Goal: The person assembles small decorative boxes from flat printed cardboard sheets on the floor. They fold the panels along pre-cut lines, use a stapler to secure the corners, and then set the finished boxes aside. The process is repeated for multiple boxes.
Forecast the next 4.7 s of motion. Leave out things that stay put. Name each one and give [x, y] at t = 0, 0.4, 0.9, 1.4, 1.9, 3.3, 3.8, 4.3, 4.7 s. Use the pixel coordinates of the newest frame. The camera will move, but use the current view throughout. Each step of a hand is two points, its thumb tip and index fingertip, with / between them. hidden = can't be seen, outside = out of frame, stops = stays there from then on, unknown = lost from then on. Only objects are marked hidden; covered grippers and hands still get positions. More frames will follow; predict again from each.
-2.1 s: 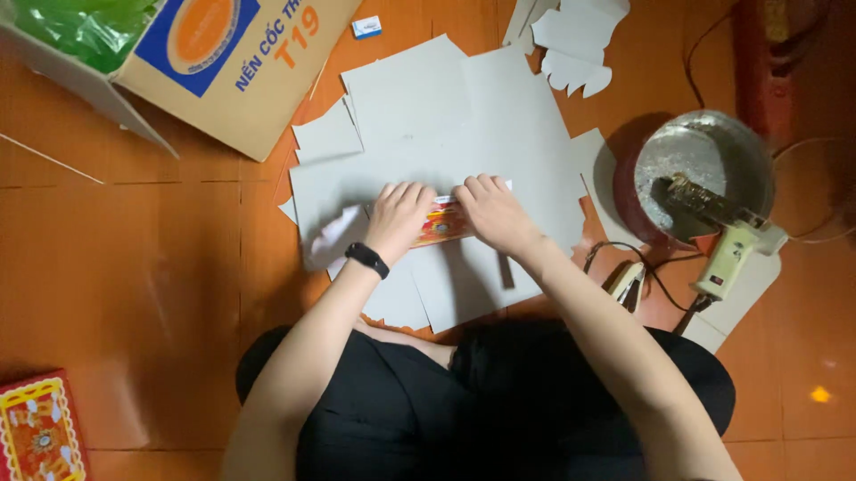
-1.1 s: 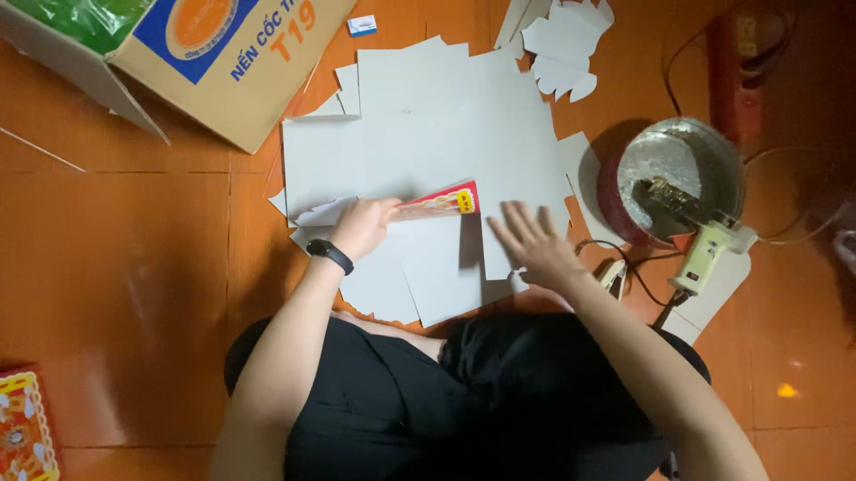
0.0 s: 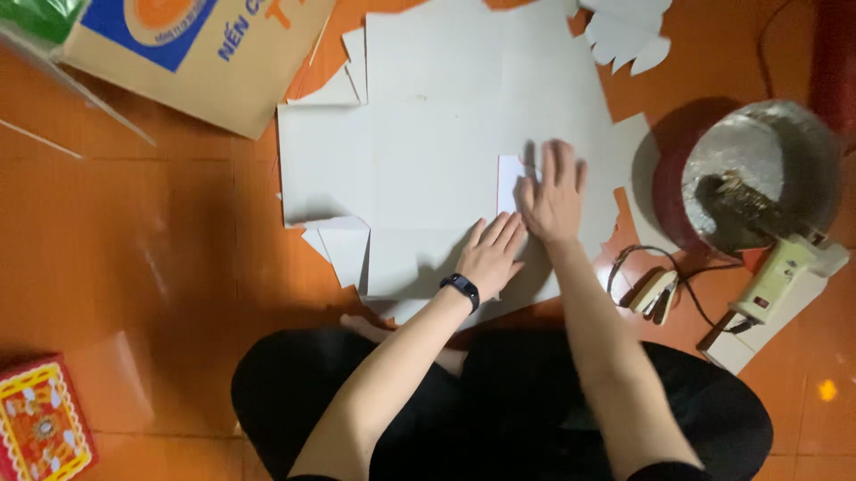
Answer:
red and yellow printed cardboard box blank: [439, 174] [435, 168] [438, 196] [448, 184] [430, 187] [486, 154] [488, 151] [488, 145] [485, 143]
left hand: [522, 264]/[522, 227] [505, 207]/[498, 195] [494, 231]/[506, 201] [506, 265]/[510, 245] [456, 175]/[458, 179] [487, 250]/[483, 253] [494, 246]/[490, 246] [495, 274]/[475, 237] [491, 261]/[486, 247]
right hand: [531, 179]/[553, 144] [580, 164]/[590, 157] [550, 178]/[557, 173] [589, 158]/[583, 162] [457, 212]/[471, 177] [493, 277]/[493, 273] [517, 239]/[516, 232] [531, 237]/[564, 211] [572, 200]/[605, 183]

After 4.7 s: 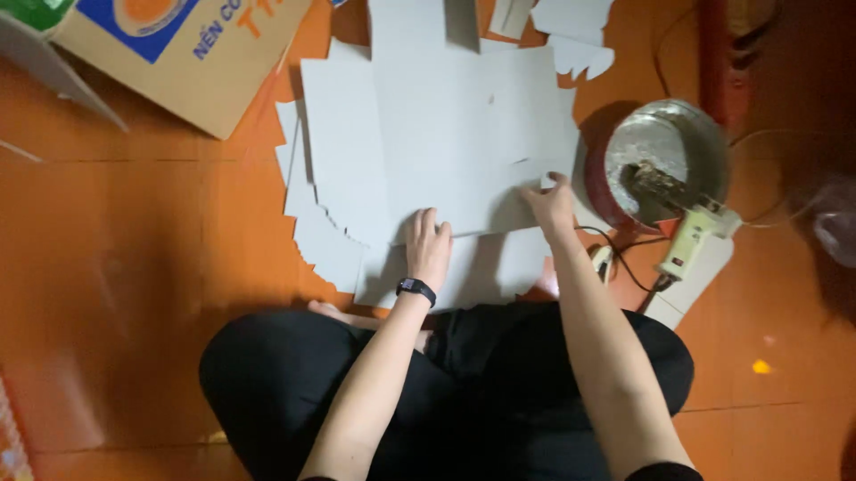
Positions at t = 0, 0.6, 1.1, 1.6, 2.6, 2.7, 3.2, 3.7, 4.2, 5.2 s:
red and yellow printed cardboard box blank: [439, 140] [439, 148] [439, 155] [404, 159] [402, 173] [409, 172] [401, 174] [389, 179] [423, 157] [422, 149]
left hand: [450, 246]/[445, 232] [473, 257]/[475, 235] [455, 274]/[456, 276] [437, 155]/[424, 129] [440, 213]/[448, 193] [442, 227]/[450, 191] [392, 193]/[370, 167] [421, 232]/[413, 203] [435, 249]/[434, 252] [423, 246]/[395, 234]
right hand: [517, 190]/[545, 176] [436, 213]/[479, 190] [549, 167]/[545, 181] [430, 256]/[443, 179] [464, 179]/[466, 162] [453, 182]/[455, 152] [453, 200]/[453, 158] [425, 195]/[441, 187] [472, 247]/[468, 246] [488, 217]/[514, 192]

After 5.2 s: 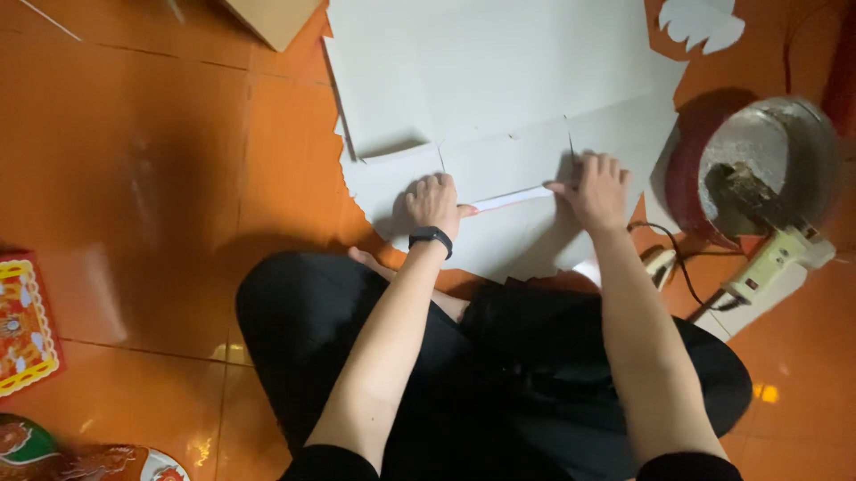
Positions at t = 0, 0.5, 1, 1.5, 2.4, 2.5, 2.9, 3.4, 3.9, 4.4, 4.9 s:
red and yellow printed cardboard box blank: [495, 100] [493, 96] [496, 106] [516, 135] [519, 190] [513, 191] [499, 182] [487, 174] [518, 185] [527, 176] [504, 178]
small cream stapler: [658, 267] [658, 267] [658, 267] [658, 267] [658, 267] [658, 267] [658, 267] [658, 267] [658, 267] [652, 240] [501, 159]
left hand: [474, 209]/[446, 190] [358, 160]/[349, 159] [375, 127]/[361, 110] [436, 148]/[447, 110] [466, 175]/[494, 142] [468, 173]/[487, 146] [463, 165]/[479, 150] [435, 131]/[450, 136] [425, 114]/[431, 127] [445, 117]/[450, 128] [450, 125]/[460, 135]
right hand: [549, 191]/[584, 167] [524, 214]/[523, 190] [475, 214]/[474, 214] [483, 196]/[492, 167] [510, 218]/[521, 167] [503, 214]/[506, 168] [500, 192]/[491, 164] [467, 177]/[464, 151] [669, 243]/[673, 259] [644, 252]/[664, 251] [484, 169]/[481, 156]

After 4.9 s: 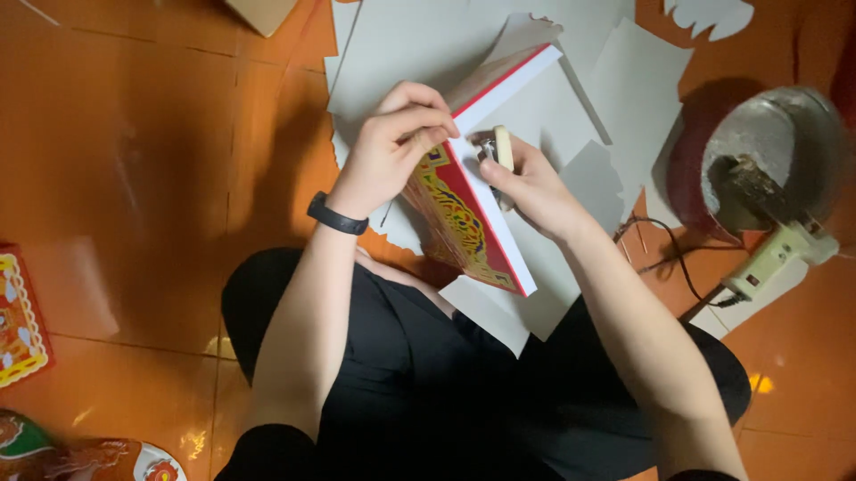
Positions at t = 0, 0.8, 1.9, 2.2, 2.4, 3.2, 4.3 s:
red and yellow printed cardboard box blank: [502, 180] [499, 180] [503, 171] [500, 165] [493, 157] [425, 188] [487, 238]
small cream stapler: [499, 158] [505, 144] [504, 165] [495, 173] [497, 183] [421, 302] hidden
left hand: [445, 124]/[456, 135] [451, 132]/[468, 114] [479, 152]/[483, 130] [469, 146]/[476, 135] [475, 158]/[480, 141] [439, 80]/[402, 28] [413, 229]/[435, 135]
right hand: [481, 169]/[478, 154] [482, 158]/[472, 133] [501, 143]/[488, 165] [496, 158]/[480, 169] [493, 172]/[482, 171] [429, 322]/[413, 293] [610, 112]/[640, 147]

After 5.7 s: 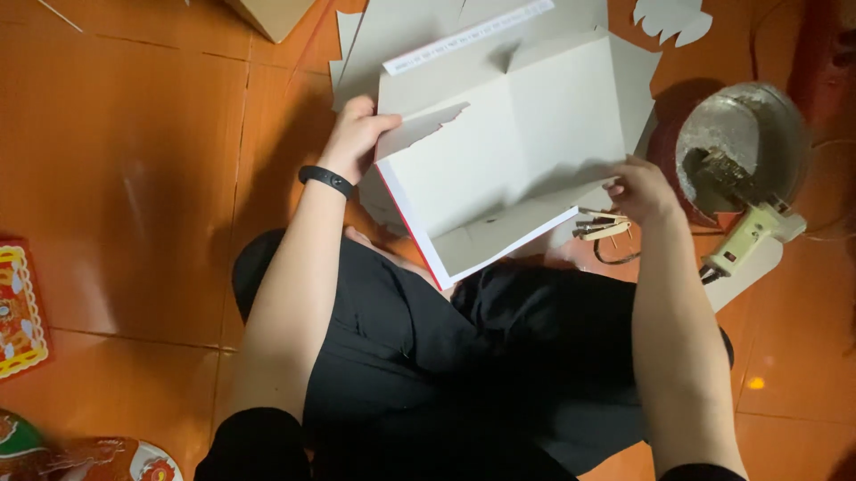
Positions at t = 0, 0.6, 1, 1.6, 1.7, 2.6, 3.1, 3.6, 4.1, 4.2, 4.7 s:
red and yellow printed cardboard box blank: [502, 154] [509, 143] [496, 175] [499, 203] [506, 201] [512, 199] [515, 197] [509, 198] [508, 195] [498, 196] [492, 192]
left hand: [404, 119]/[400, 114] [410, 106]/[413, 96] [420, 115]/[432, 95] [437, 133]/[442, 119] [428, 136]/[441, 116] [449, 192]/[433, 144] [450, 182]/[454, 148] [447, 176]/[438, 148] [433, 182]/[445, 158] [424, 172]/[433, 145] [438, 155]/[441, 125]
right hand: [601, 171]/[611, 162] [615, 186]/[617, 168] [576, 165]/[574, 149] [593, 158]/[597, 134] [594, 163]/[600, 140] [599, 211]/[614, 177] [610, 192]/[616, 176] [594, 196]/[604, 183] [599, 178]/[601, 176] [590, 168]/[593, 165] [581, 140]/[583, 140]

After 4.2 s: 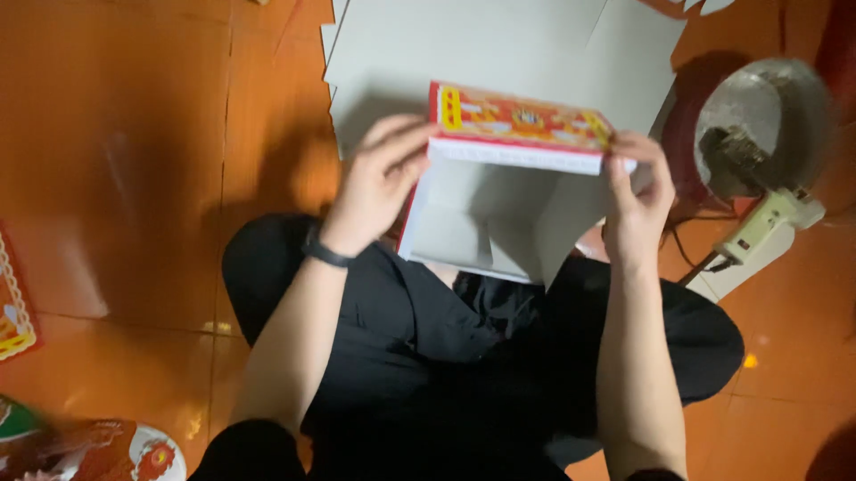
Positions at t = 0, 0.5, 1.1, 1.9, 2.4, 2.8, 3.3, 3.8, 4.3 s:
red and yellow printed cardboard box blank: [508, 184] [502, 180] [496, 179] [493, 182] [491, 183] [486, 186] [482, 175] [449, 147] [399, 142]
small cream stapler: [607, 216] [607, 216] [607, 216] [645, 149] [429, 178] [409, 179] [400, 179] [390, 212] [478, 206]
left hand: [428, 158]/[439, 128] [444, 139]/[448, 105] [427, 117]/[434, 109] [411, 116]/[417, 111] [410, 137]/[422, 132] [393, 141]/[410, 141] [382, 150]/[402, 153] [369, 150]/[398, 149] [434, 63]/[474, 48]
right hand: [610, 155]/[612, 151] [601, 124]/[603, 124] [587, 140]/[595, 123] [635, 163]/[640, 162] [433, 207]/[436, 174] [413, 186]/[415, 164] [397, 176]/[402, 172] [384, 221]/[383, 195] [470, 225]/[463, 194]

